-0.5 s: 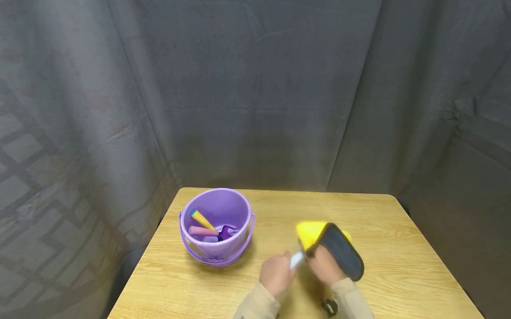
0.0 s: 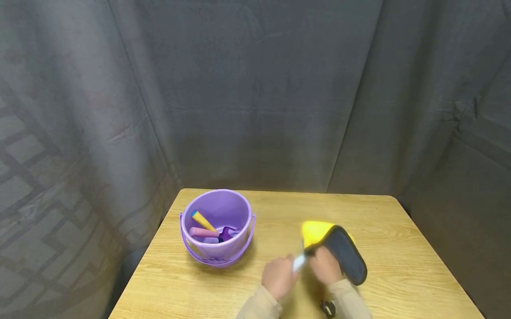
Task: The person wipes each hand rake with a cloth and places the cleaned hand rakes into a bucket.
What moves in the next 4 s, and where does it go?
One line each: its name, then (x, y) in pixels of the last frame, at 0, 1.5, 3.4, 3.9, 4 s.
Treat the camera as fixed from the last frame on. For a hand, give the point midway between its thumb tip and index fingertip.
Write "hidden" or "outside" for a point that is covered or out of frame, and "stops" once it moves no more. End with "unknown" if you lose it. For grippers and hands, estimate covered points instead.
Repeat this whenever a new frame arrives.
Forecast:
yellow and gray cloth: (335, 245) (341, 244) hidden (312, 247) (312, 246)
light blue hand rake: (301, 261) (307, 263) (289, 254) stops
left hand: (298, 273) (304, 275) (290, 264) stops

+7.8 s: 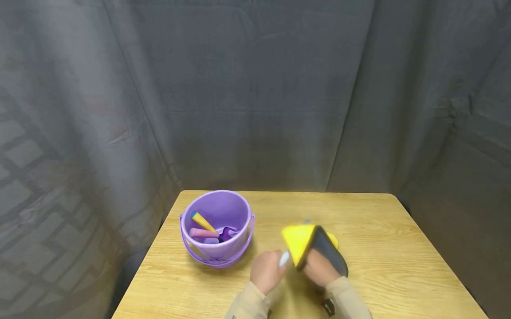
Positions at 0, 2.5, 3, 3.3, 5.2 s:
yellow and gray cloth: (312, 243) (345, 234) (308, 249) (301, 252) (315, 239)
light blue hand rake: (286, 257) (294, 242) (296, 232) (299, 235) (303, 247)
left hand: (287, 269) (284, 265) (288, 256) (291, 258) (293, 271)
right hand: (301, 262) (333, 232) (330, 224) (324, 227) (342, 221)

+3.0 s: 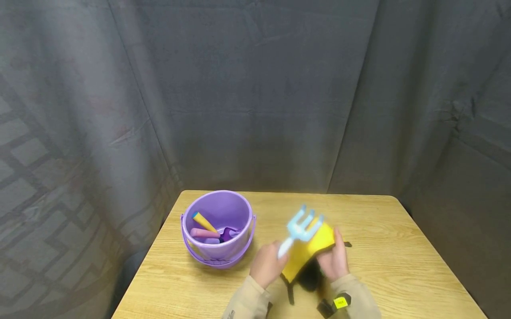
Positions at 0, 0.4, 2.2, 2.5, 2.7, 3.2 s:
yellow and gray cloth: (310, 250) (302, 253) (316, 240) (322, 234) (326, 235) hidden
light blue hand rake: (297, 233) (301, 236) (304, 249) (306, 247) (307, 245) hidden
left hand: (290, 257) (292, 259) (294, 272) stops
right hand: (331, 225) (326, 228) (344, 223) stops

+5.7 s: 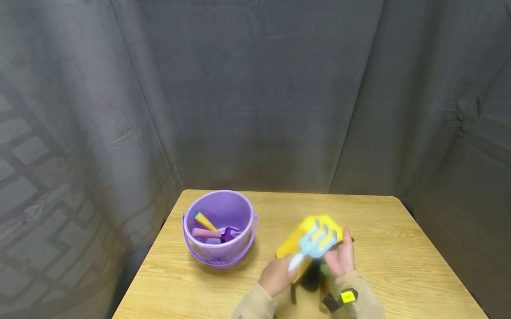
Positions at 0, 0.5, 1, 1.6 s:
yellow and gray cloth: hidden (318, 239) (320, 244) (323, 249)
light blue hand rake: hidden (309, 249) (307, 249) (304, 240)

